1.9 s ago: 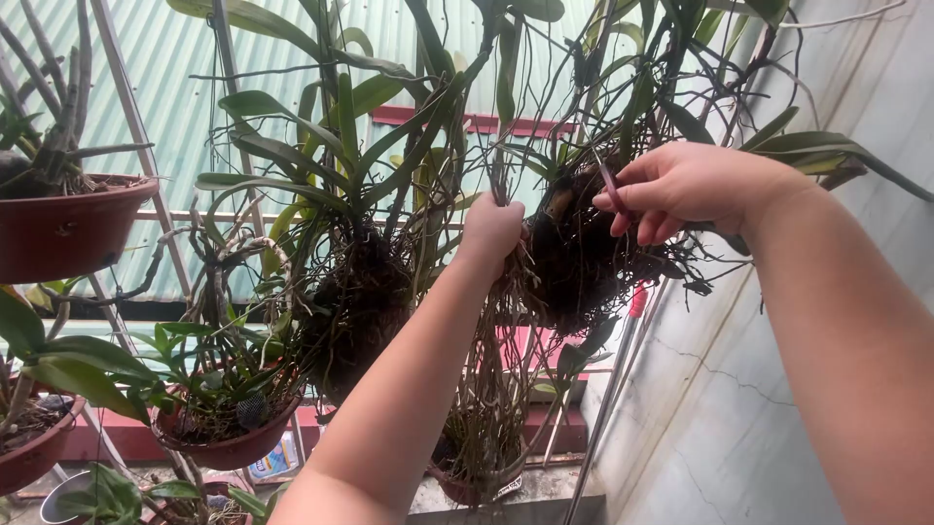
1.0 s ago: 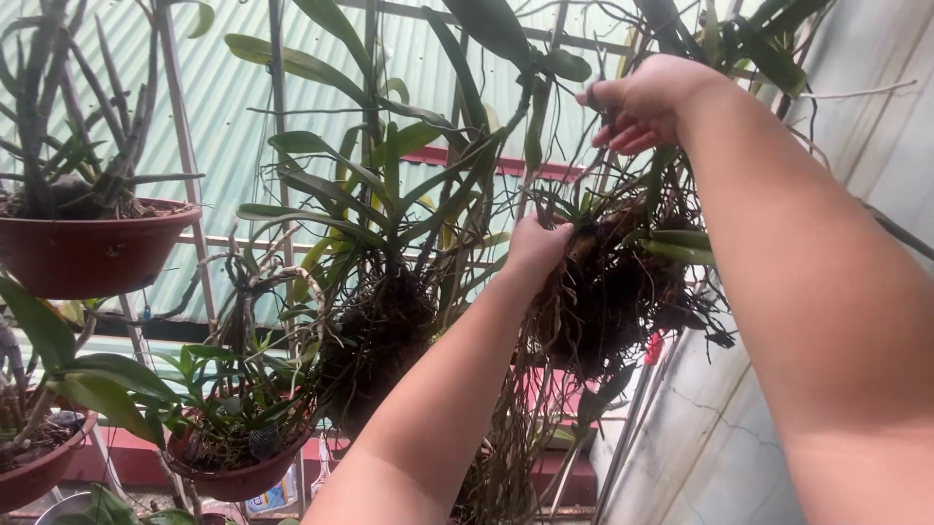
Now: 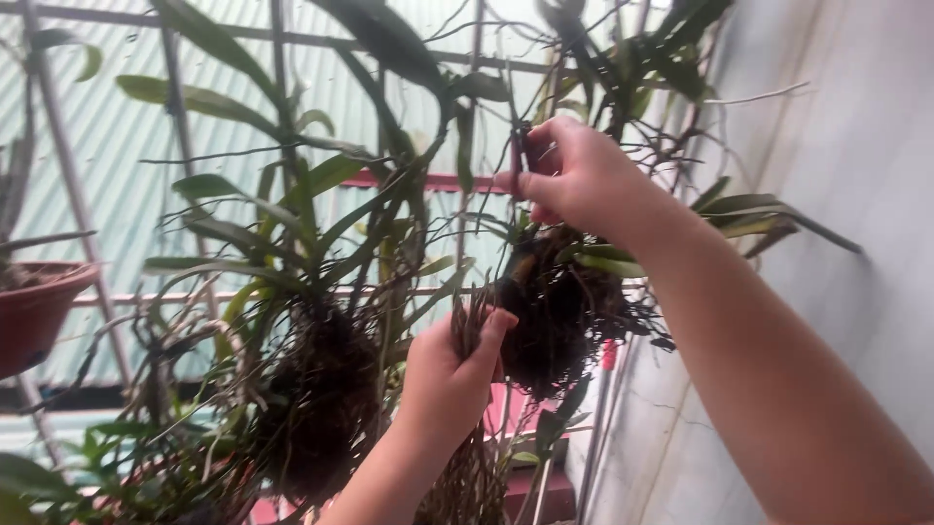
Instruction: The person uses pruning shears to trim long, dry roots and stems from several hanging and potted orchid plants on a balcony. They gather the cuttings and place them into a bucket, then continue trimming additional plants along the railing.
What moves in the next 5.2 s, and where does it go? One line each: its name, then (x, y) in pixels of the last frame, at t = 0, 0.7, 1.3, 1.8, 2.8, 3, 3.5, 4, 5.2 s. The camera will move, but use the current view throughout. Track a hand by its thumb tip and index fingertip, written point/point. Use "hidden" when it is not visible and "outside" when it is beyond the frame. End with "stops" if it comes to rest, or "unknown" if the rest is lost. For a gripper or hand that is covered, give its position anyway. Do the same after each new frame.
small scissors with dark red handles: (517, 143) (704, 119) outside outside outside outside outside (860, 110) (818, 83)
bundle of dry orchid roots: (470, 401) (585, 398) (595, 378) (586, 384) (611, 386) (630, 342) (652, 313) (622, 322) (597, 340)
left hand: (500, 318)/(513, 334) (622, 393)/(629, 404) (636, 369)/(646, 385) (629, 382)/(630, 396) (637, 297)/(670, 318) (646, 217)/(679, 241) (725, 123)/(754, 165) (731, 217)/(685, 248) (661, 270)/(671, 256)
right hand: (494, 184)/(521, 159) (670, 163)/(698, 150) outside outside outside outside unknown

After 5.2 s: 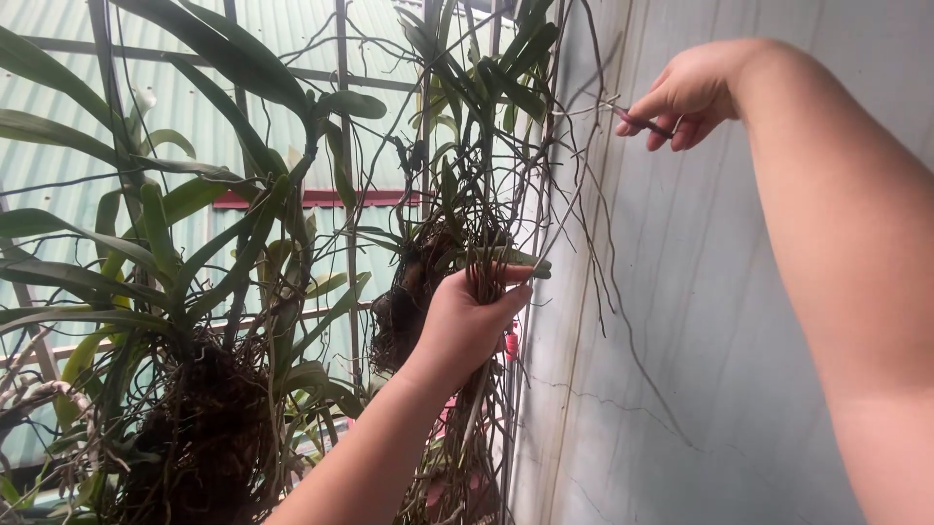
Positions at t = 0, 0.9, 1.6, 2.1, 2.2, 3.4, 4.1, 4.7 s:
small scissors with dark red handles: (630, 117) (675, 26) (673, 10) hidden hidden (591, 44) (595, 46) (601, 39)
bundle of dry orchid roots: (479, 365) (481, 339) (455, 308) (452, 292) (453, 291) (601, 230) (597, 220) (596, 224)
left hand: (526, 291)/(534, 276) (506, 268)/(513, 252) (468, 237)/(477, 216) (459, 203)/(470, 185) (461, 198)/(473, 181) (606, 98)/(596, 101) stops
right hand: (621, 122)/(624, 138) (649, 65)/(673, 66) (650, 39)/(681, 23) (661, 13)/(683, 15) (663, 14)/(688, 16) (617, 70)/(620, 39) (602, 83)/(623, 65) (603, 76)/(620, 73)

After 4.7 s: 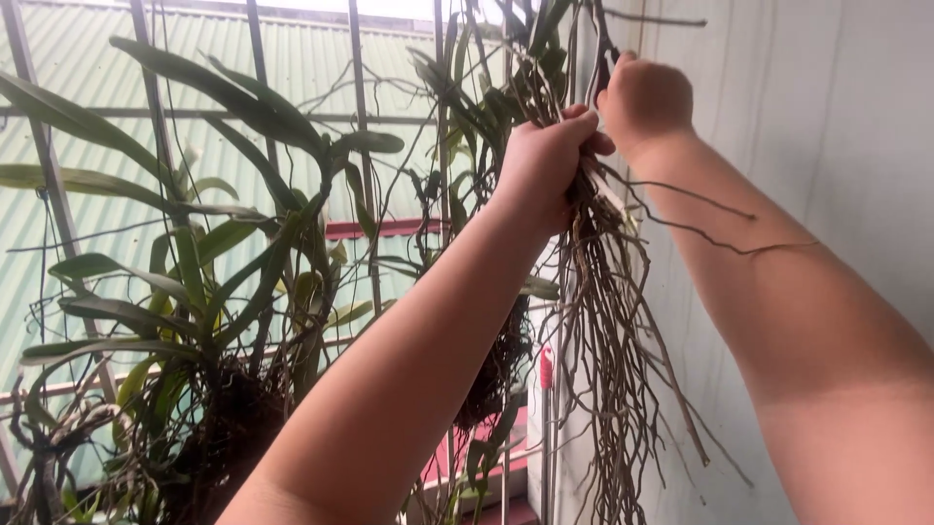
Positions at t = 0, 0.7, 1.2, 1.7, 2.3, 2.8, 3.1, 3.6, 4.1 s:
small scissors with dark red handles: (604, 47) (600, 54) (610, 49) (608, 41) (610, 49) (616, 45) (670, 55) (715, 191) (694, 337)
bundle of dry orchid roots: (601, 270) (616, 268) (626, 283) (616, 280) (591, 260) (599, 278) (567, 305) (409, 486) outside
left hand: (594, 121)/(593, 122) (603, 136)/(595, 122) (620, 149)/(611, 133) (605, 158)/(604, 137) (577, 146)/(579, 125) (602, 172)/(609, 153) (565, 200)/(570, 192) (427, 352)/(446, 341) (561, 468)/(568, 466)
right hand: (611, 87)/(632, 82) (601, 100)/(620, 98) (593, 101)/(626, 87) (611, 72)/(627, 69) (594, 102)/(621, 100) (602, 84)/(626, 86) (637, 103)/(675, 81) (681, 229)/(701, 219) (680, 364)/(682, 336)

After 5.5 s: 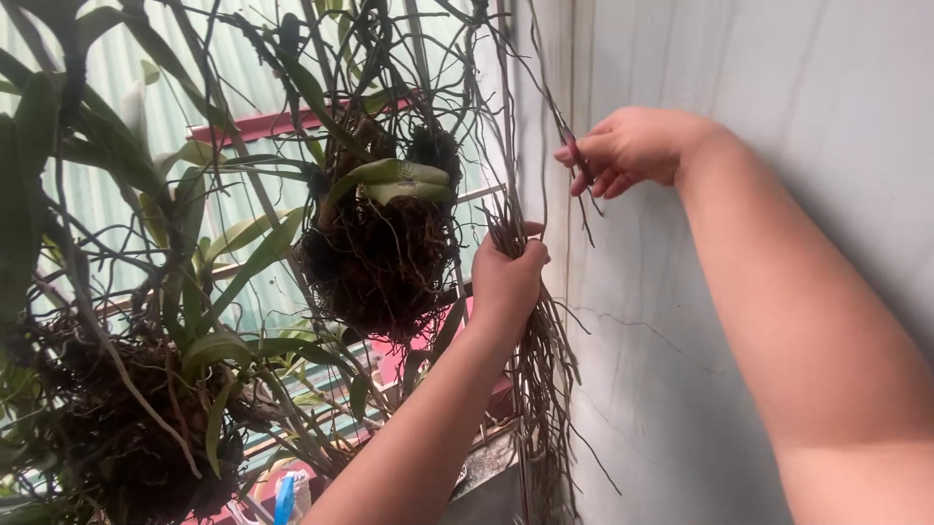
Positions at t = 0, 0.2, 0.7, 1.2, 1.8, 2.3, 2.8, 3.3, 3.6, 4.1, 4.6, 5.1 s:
small scissors with dark red handles: (575, 152) (563, 139) (565, 132) (541, 135) (566, 126) (545, 165) (540, 140) (532, 135) (540, 149) (569, 197) (570, 259) (560, 339)
bundle of dry orchid roots: (537, 343) (526, 339) (519, 340) (516, 348) (520, 342) (546, 297) (557, 315) (529, 325) (529, 329) (518, 379) (502, 443) (473, 512)
left hand: (539, 251)/(542, 232) (527, 256)/(533, 239) (519, 245)/(517, 236) (519, 254)/(517, 245) (510, 249)/(509, 239) (558, 206)/(549, 206) (540, 209)/(552, 219) (522, 219)/(537, 230) (513, 224)/(526, 232) (517, 286)/(527, 280) (524, 377)/(533, 372) (506, 452)/(510, 461)
right hand: (559, 157)/(564, 167) (545, 144)/(551, 158) (553, 159)/(556, 157) (532, 155)/(532, 154) (560, 159)/(565, 152) (550, 187)/(555, 184) (536, 158)/(544, 168) (526, 162)/(531, 152) (533, 176)/(539, 169) (565, 225)/(575, 203) (571, 297)/(573, 289) (558, 373)/(555, 359)

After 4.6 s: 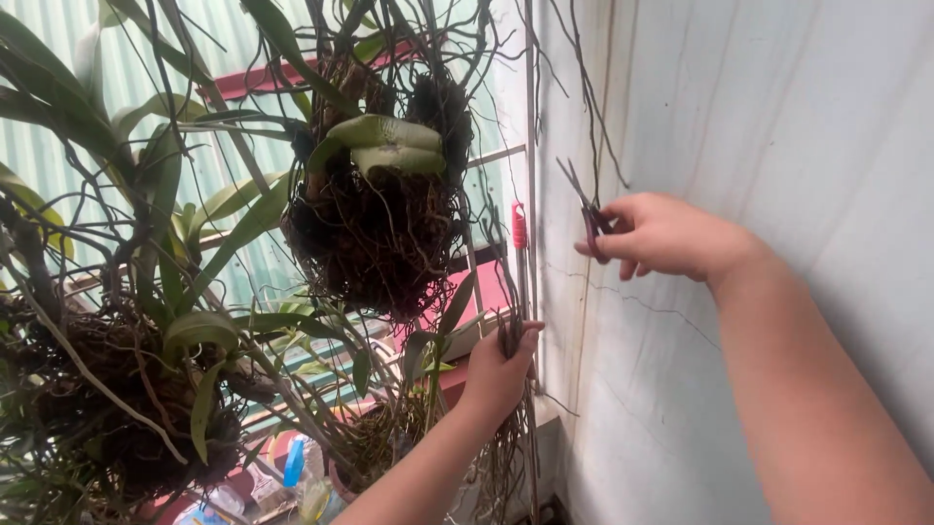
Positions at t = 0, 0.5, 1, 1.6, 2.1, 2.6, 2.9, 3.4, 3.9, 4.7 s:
small scissors with dark red handles: (587, 211) (572, 298) (568, 496) outside outside outside outside outside outside (708, 391)
bundle of dry orchid roots: (508, 401) (477, 466) (478, 512) outside outside outside outside outside outside (483, 464)
small orchid plant with bark on its roots: hidden outside outside outside outside outside outside outside outside (701, 342)
left hand: (533, 336)/(542, 331) (513, 410)/(516, 419) (515, 471)/(525, 478) (496, 516)/outside outside outside outside outside outside (517, 425)/(527, 418)
right hand: (586, 253)/(589, 245) (569, 333)/(566, 319) (534, 519)/(549, 479) outside outside outside outside outside outside (650, 410)/(664, 393)

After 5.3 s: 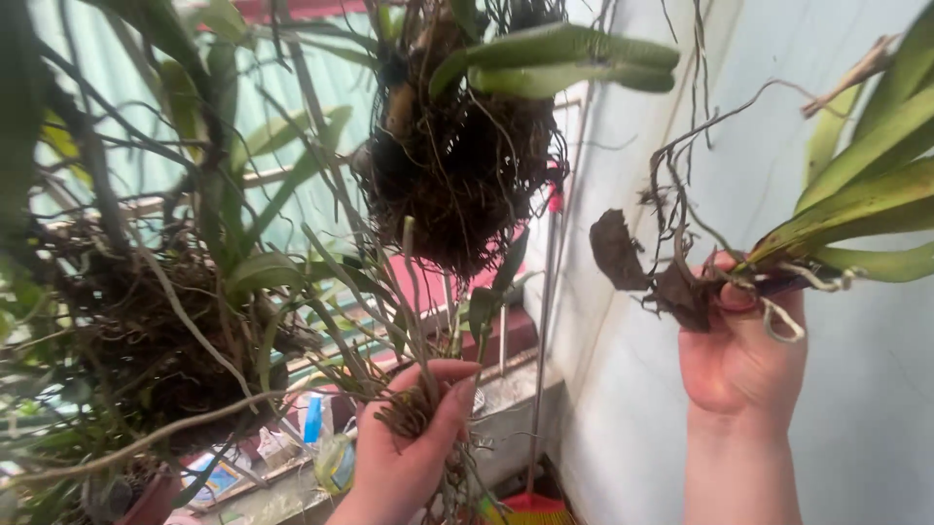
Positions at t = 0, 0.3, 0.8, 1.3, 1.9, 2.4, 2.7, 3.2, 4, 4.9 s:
small scissors with dark red handles: (788, 281) (780, 211) (765, 38) outside (743, 55) (656, 101) (631, 106) (540, 93) (518, 82) (572, 130)
bundle of dry orchid roots: (430, 430) (423, 381) (459, 302) (473, 291) (493, 285) (491, 299) (480, 305) (476, 301) (493, 301) (481, 309)
small orchid plant with bark on its roots: (773, 233) (767, 174) outside outside outside (683, 34) (652, 41) (567, 12) outside (564, 16)
hanging orchid with dark root ball: (460, 153) (460, 153) (460, 153) (460, 153) (452, 138) (473, 128) (464, 132) (456, 143) stops
left hand: (469, 387)/(479, 373) (434, 304)/(445, 289) (468, 230)/(462, 201) (497, 217)/(474, 172) (521, 199)/(508, 217) (507, 193)/(508, 247) (491, 200)/(495, 244) (490, 208)/(493, 239) (505, 208)/(498, 245) (484, 205)/(492, 215)
right hand: (719, 286)/(756, 261) (709, 220)/(748, 187) (695, 48)/(753, 22) outside (716, 76)/(738, 21) (651, 132)/(668, 94) (612, 124)/(630, 89) (529, 101)/(545, 74) (520, 114)/(512, 66) (536, 157)/(550, 107)

